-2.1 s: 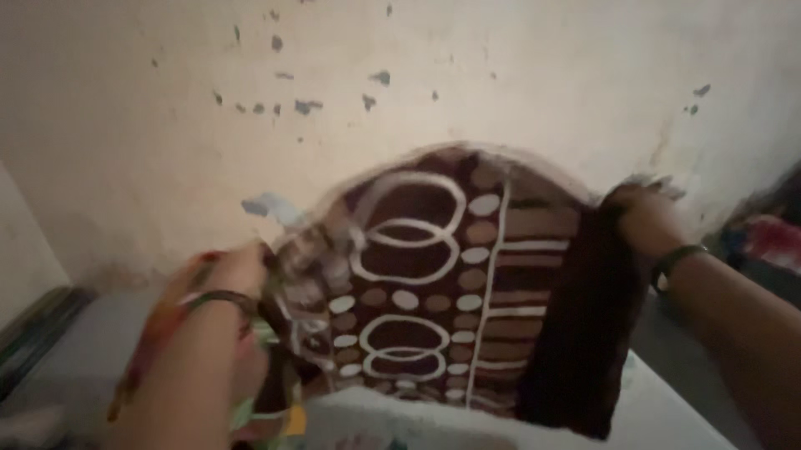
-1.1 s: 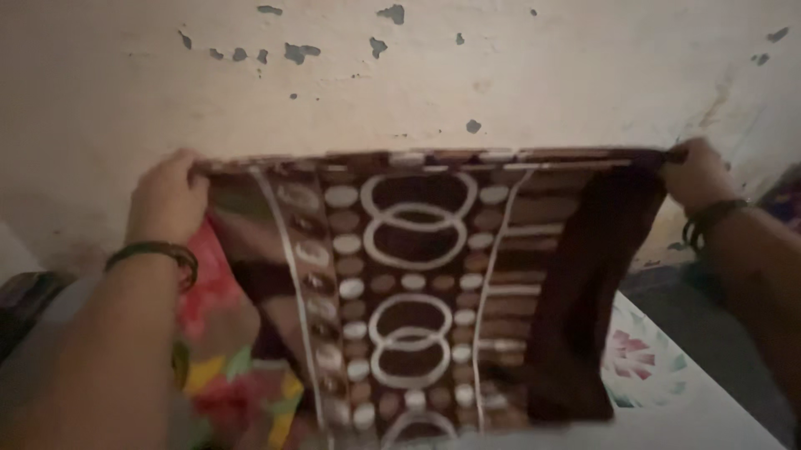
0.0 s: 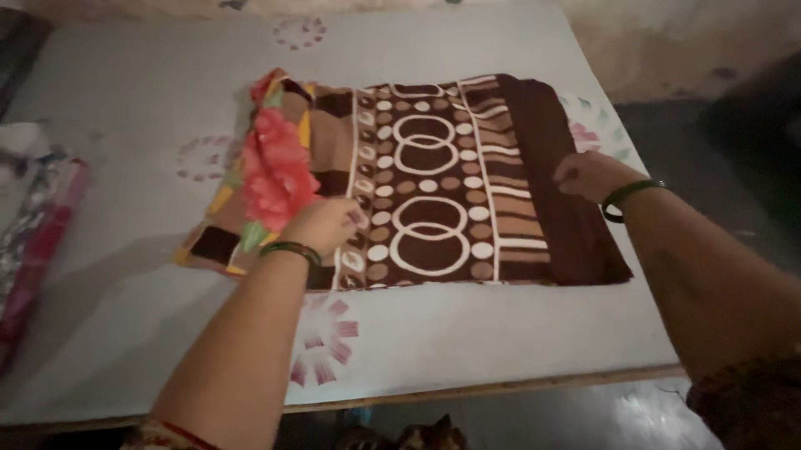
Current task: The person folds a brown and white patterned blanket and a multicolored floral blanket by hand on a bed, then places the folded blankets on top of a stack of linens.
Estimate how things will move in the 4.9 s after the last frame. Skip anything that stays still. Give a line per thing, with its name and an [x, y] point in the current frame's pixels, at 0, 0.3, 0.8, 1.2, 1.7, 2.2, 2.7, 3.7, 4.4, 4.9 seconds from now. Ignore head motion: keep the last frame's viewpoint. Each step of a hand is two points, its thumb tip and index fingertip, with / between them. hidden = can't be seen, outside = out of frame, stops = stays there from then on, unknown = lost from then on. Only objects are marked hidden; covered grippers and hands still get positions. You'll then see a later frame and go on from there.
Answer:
brown patterned blanket with red flowers: [407, 185] [407, 185] [394, 169] [388, 191] [398, 197] [375, 184] [376, 180] [356, 100] [336, 90] [320, 88]
left hand: [354, 226]/[357, 219] [329, 223]/[329, 217] [217, 237]/[216, 243] [250, 250]/[255, 271] [284, 235]/[289, 251] [301, 245]/[292, 213] [219, 248]/[239, 253] [266, 103]/[266, 107] [263, 75]/[268, 80] [261, 79]/[267, 96]
right hand: [565, 190]/[565, 179] [514, 176]/[513, 167] [375, 203]/[377, 200] [248, 291]/[256, 246] [371, 266]/[375, 255] [327, 226]/[330, 204] [209, 271]/[200, 266] [296, 93]/[298, 87] [284, 75]/[282, 68] [276, 58]/[278, 52]

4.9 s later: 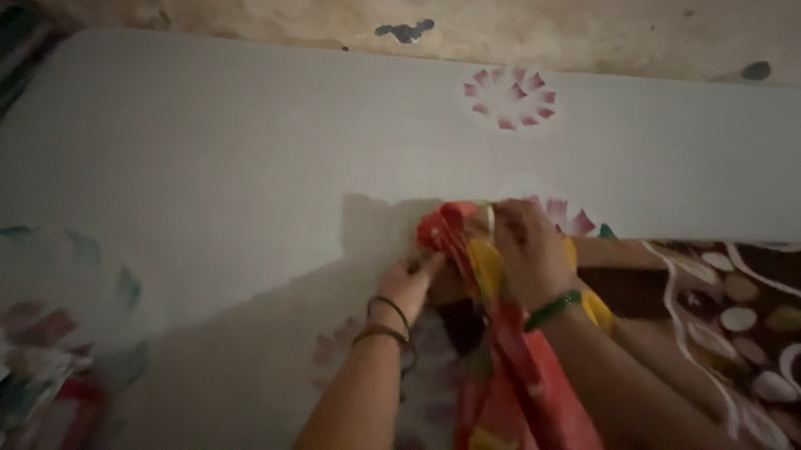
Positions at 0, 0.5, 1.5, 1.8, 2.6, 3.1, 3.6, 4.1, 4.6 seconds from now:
brown patterned blanket with red flowers: [638, 344] [707, 428] outside outside outside outside outside outside outside
left hand: [440, 255]/[422, 265] [437, 343]/[423, 337] outside outside outside outside outside outside outside
right hand: [494, 231]/[493, 213] [561, 403]/[565, 380] outside outside outside outside outside outside outside

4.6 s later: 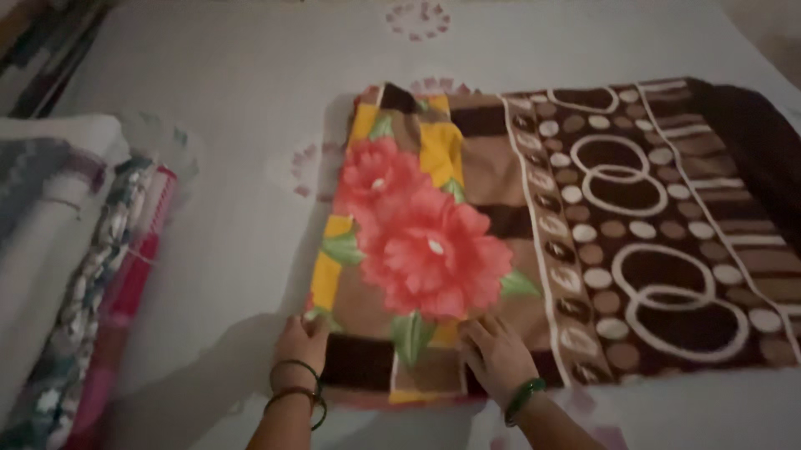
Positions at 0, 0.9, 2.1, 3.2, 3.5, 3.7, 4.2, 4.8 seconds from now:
brown patterned blanket with red flowers: [557, 231] [509, 184] [416, 111] [415, 118] [403, 120] [394, 122] [391, 121] [397, 133]
left hand: [329, 316]/[308, 322] [331, 197]/[340, 207] [335, 80]/[336, 81] [336, 94]/[340, 94] [337, 109]/[333, 114] [315, 103]/[311, 107] [322, 146]/[317, 146] [315, 168]/[304, 169]
right hand: [463, 344]/[465, 336] [430, 234]/[444, 207] [366, 84]/[368, 81] [374, 86]/[372, 69] [360, 83]/[355, 68] [335, 66]/[337, 65] [333, 122]/[321, 121] [337, 141]/[328, 137]

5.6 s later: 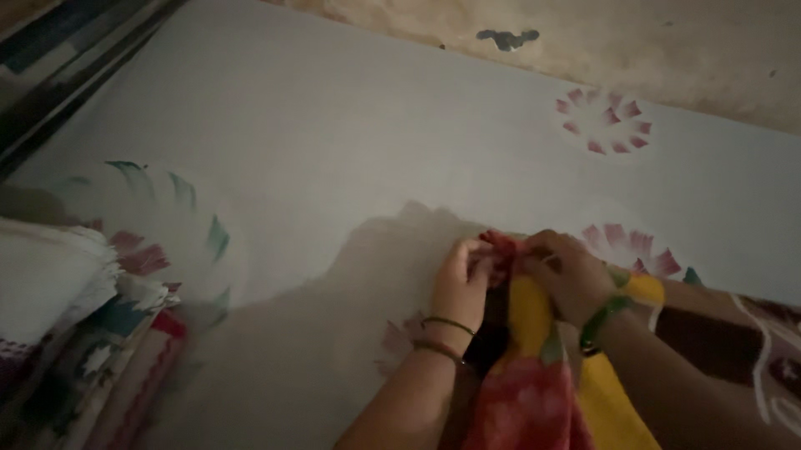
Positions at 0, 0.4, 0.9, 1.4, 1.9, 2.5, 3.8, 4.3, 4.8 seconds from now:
brown patterned blanket with red flowers: [626, 369] [623, 360] [618, 369] [665, 377] [658, 378] [648, 369] [629, 379] [642, 400] outside
left hand: [487, 259]/[487, 250] [481, 209]/[484, 202] [469, 220]/[464, 220] [487, 238]/[487, 232] [504, 244]/[507, 230] [466, 224]/[461, 217] [489, 375]/[472, 374] [460, 398]/[445, 386] outside
right hand: [524, 267]/[526, 252] [573, 247]/[565, 238] [608, 266]/[604, 263] [596, 280]/[593, 264] [591, 254]/[596, 256] [592, 260]/[595, 260] [497, 329]/[467, 288] [491, 314]/[490, 271] outside

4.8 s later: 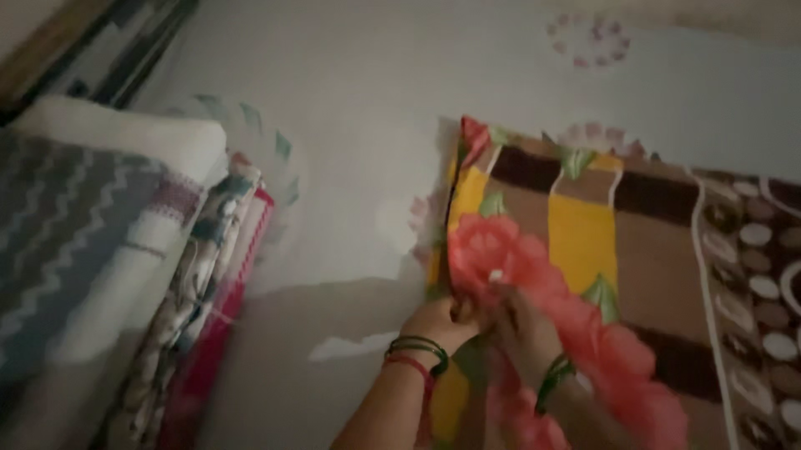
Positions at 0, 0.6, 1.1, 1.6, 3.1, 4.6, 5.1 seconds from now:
brown patterned blanket with red flowers: [626, 300] [651, 337] [627, 318] [670, 317] [611, 290] stops
left hand: [475, 326]/[467, 317] outside outside outside [433, 203]/[418, 169] [420, 198]/[409, 165] [684, 426]/[680, 375]
right hand: [499, 311]/[495, 287] [544, 440]/[549, 420] outside outside [442, 208]/[434, 174] [559, 264]/[606, 227] [674, 422]/[703, 383]

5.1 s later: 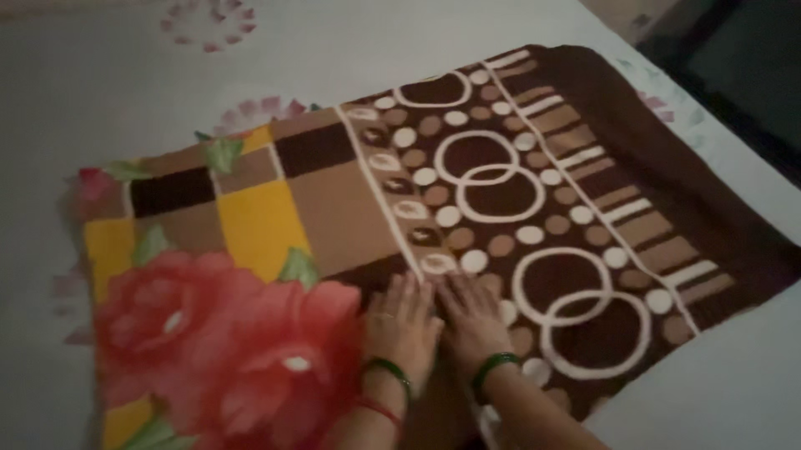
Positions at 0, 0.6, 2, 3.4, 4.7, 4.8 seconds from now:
brown patterned blanket with red flowers: [419, 250] [383, 233] [362, 237] [440, 270] [441, 262] [431, 259]
left hand: [434, 320]/[420, 281] [626, 312]/[589, 274] [360, 324]/[332, 293] outside outside outside
right hand: [436, 321]/[444, 276] [694, 264]/[734, 253] [294, 333]/[270, 306] outside outside outside

